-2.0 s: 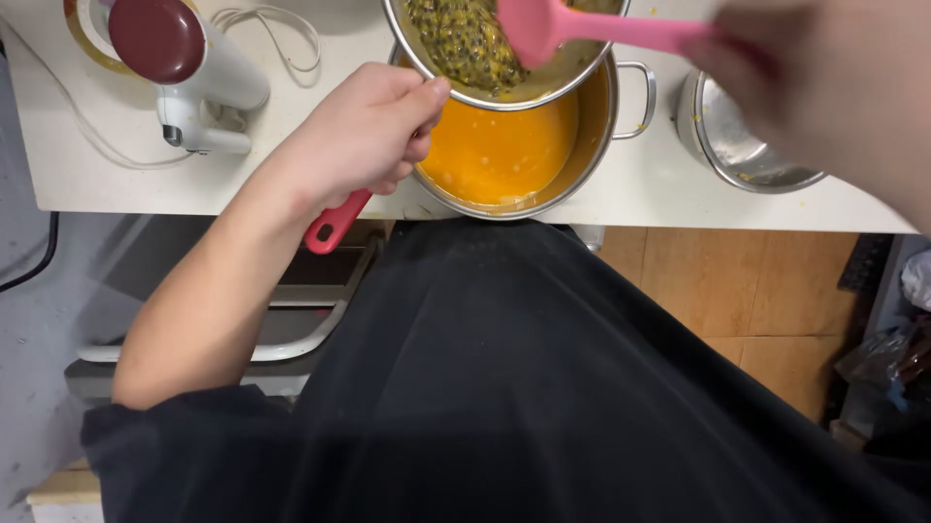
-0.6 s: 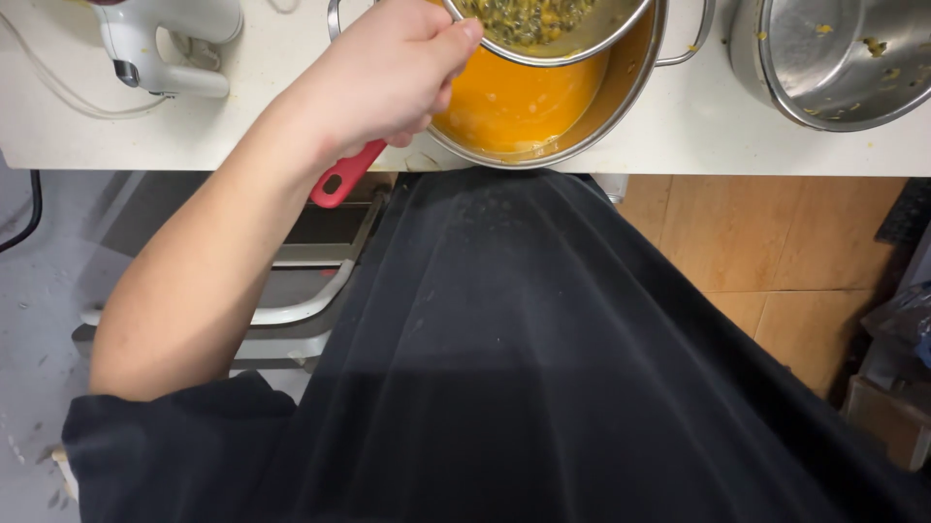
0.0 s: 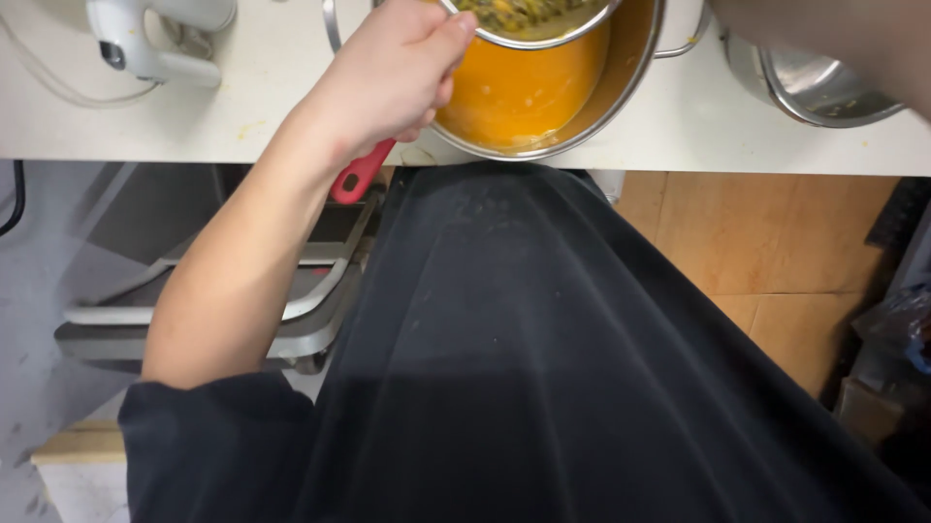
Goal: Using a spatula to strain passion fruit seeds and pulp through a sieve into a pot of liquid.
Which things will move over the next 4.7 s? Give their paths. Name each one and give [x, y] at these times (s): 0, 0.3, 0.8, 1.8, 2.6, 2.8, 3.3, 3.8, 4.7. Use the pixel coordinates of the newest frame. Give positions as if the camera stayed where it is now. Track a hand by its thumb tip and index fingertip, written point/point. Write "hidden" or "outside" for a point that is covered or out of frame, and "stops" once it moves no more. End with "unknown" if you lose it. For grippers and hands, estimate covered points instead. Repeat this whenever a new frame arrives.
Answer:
metal sieve with red handle: [521, 17] [528, 22] outside outside outside outside outside stops
left hand: [462, 23]/[438, 73] [477, 42]/[454, 89] [471, 44]/[447, 91] [480, 39]/[473, 92] [462, 33]/[462, 77] [464, 40]/[466, 82] [470, 39]/[476, 86] [471, 42]/[474, 92] [476, 36]/[478, 85]

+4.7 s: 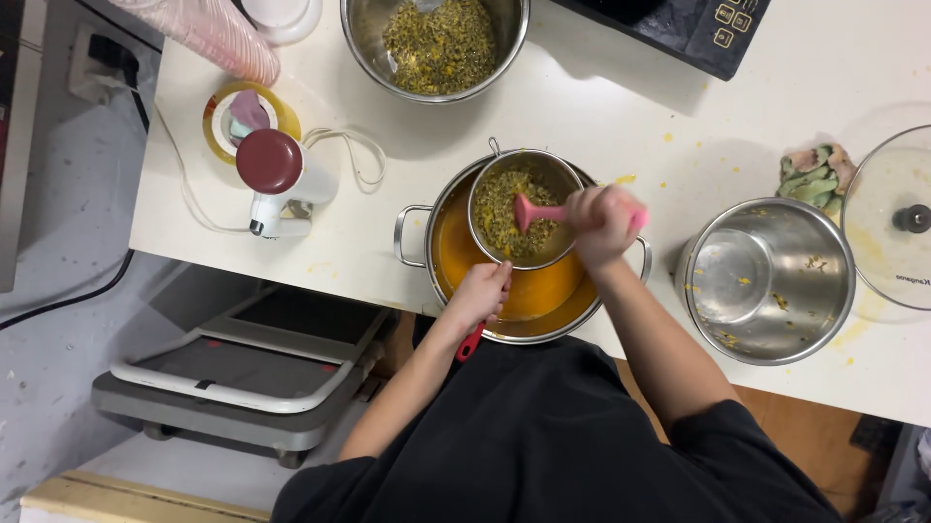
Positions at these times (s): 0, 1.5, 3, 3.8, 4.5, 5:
pink silicone spatula: [569, 214] [574, 209] [553, 197] [587, 202] [571, 197] [584, 183]
right hand: [604, 200]/[608, 224] [609, 185]/[612, 214] [578, 180]/[583, 210] [640, 175]/[640, 209] [620, 170]/[620, 199] [610, 148]/[610, 178]

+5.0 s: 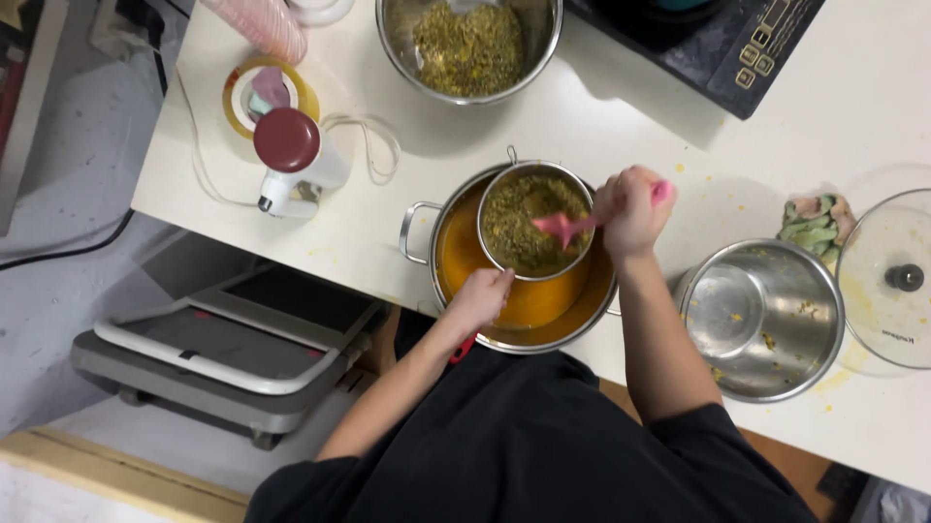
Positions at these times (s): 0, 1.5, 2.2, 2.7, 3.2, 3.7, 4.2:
metal sieve with red handle: [535, 222] [548, 233] [547, 237] [546, 243] [552, 243] stops
pink silicone spatula: [596, 216] [635, 244] [634, 237] [621, 239] [623, 242] stops
left hand: [511, 274]/[504, 303] [511, 276]/[497, 305] [508, 282]/[484, 310] [507, 287]/[483, 314] [515, 288]/[491, 313] [519, 288]/[491, 314] [524, 285]/[496, 307]
right hand: [626, 187]/[622, 215] [705, 212]/[698, 244] [759, 198]/[724, 234] [716, 197]/[703, 235] [705, 196]/[692, 233] [695, 200]/[691, 231] [682, 199]/[683, 229]

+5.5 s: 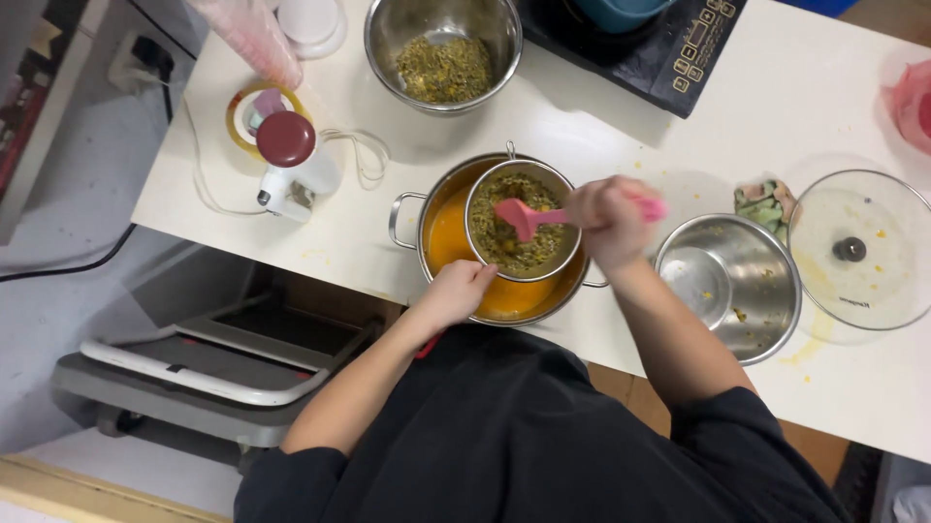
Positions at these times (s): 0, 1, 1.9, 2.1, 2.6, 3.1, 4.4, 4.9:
metal sieve with red handle: [521, 222] [526, 178] [527, 186] [524, 182] [516, 185] [508, 183] [506, 214] [508, 215]
pink silicone spatula: [570, 215] [605, 172] [592, 179] [604, 181] [628, 196] [636, 183] [626, 223] [635, 212]
left hand: [496, 270]/[486, 290] [497, 224]/[480, 254] [493, 237]/[475, 259] [488, 233]/[466, 258] [483, 234]/[469, 260] [477, 239]/[462, 271] [480, 261]/[469, 292] [485, 264]/[471, 295]
right hand: [622, 195]/[625, 224] [718, 111]/[688, 164] [659, 121]/[656, 164] [680, 129]/[676, 169] [726, 156]/[705, 193] [734, 138]/[720, 177] [694, 230]/[696, 260] [707, 231]/[711, 260]

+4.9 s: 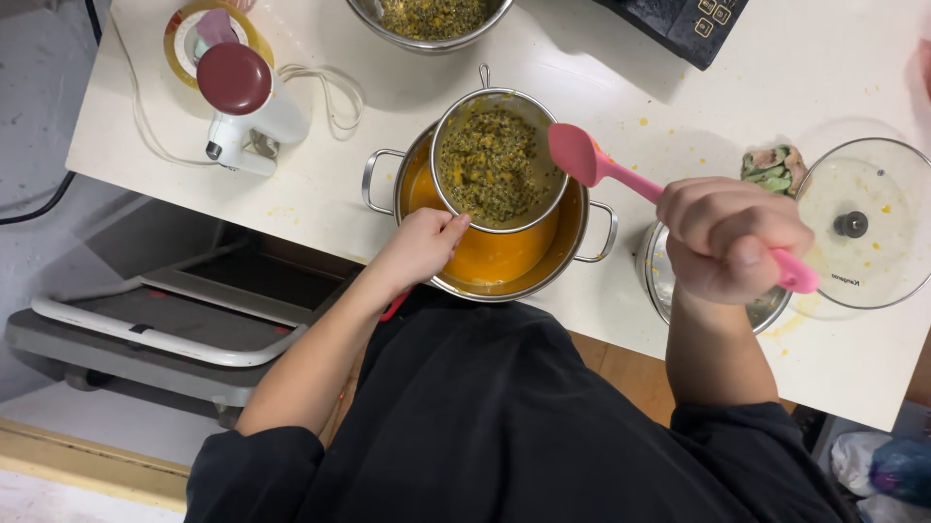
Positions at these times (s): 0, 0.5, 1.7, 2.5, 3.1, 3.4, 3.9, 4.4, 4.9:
metal sieve with red handle: [498, 163] [505, 172] [489, 167] [494, 171] [506, 180] [509, 166] [499, 143] stops
pink silicone spatula: [658, 193] [628, 186] [694, 211] [651, 205] [599, 175] [593, 182] [587, 137] stops
left hand: [470, 219]/[452, 251] [475, 226]/[457, 255] [463, 229]/[451, 265] [473, 233]/[459, 262] [480, 236]/[468, 262] [477, 226]/[460, 253] [468, 200]/[454, 224] stops
right hand: [747, 235]/[735, 256] [672, 220]/[684, 242] [839, 223]/[788, 253] [767, 214]/[737, 248] [680, 169]/[673, 201] [691, 154]/[664, 191] [681, 72]/[661, 128] [677, 69]/[660, 126] [667, 72]/[657, 115]

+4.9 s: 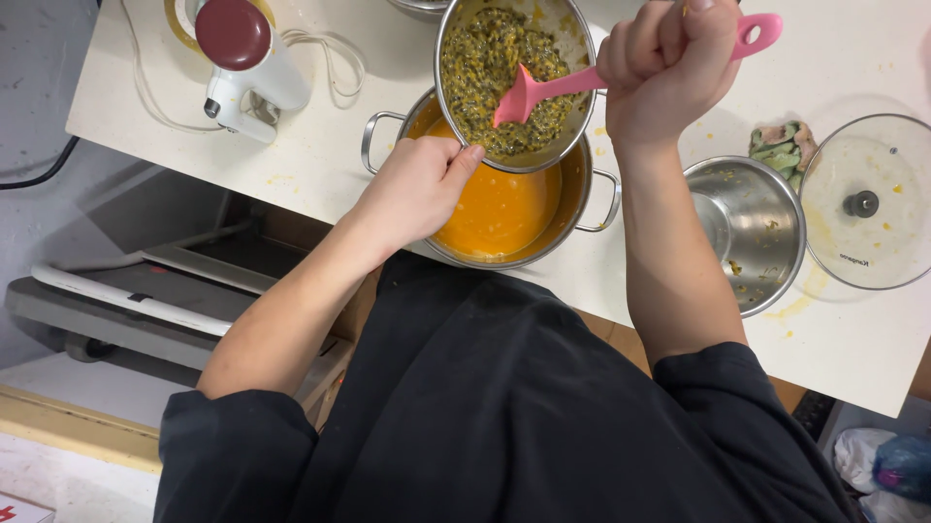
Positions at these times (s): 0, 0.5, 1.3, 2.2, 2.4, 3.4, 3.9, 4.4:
metal sieve with red handle: [514, 81] [517, 81] [491, 88] [560, 70] [559, 74] [549, 96] [548, 86] [536, 90]
pink silicone spatula: [605, 77] [614, 78] [721, 177] [617, 205] [615, 207] [647, 180] [612, 202] [652, 185]
left hand: [480, 148]/[457, 183] [479, 152]/[457, 186] [455, 155]/[438, 197] [497, 125]/[460, 170] [499, 125]/[459, 170] [486, 144]/[442, 185] [487, 136]/[447, 178] [483, 140]/[450, 183]
right hand: outside/[687, 52] outside/[693, 59] [887, 217]/[779, 213] [653, 234]/[652, 226] [653, 241]/[651, 232] [675, 213]/[674, 195] [651, 234]/[648, 220] [692, 234]/[692, 221]

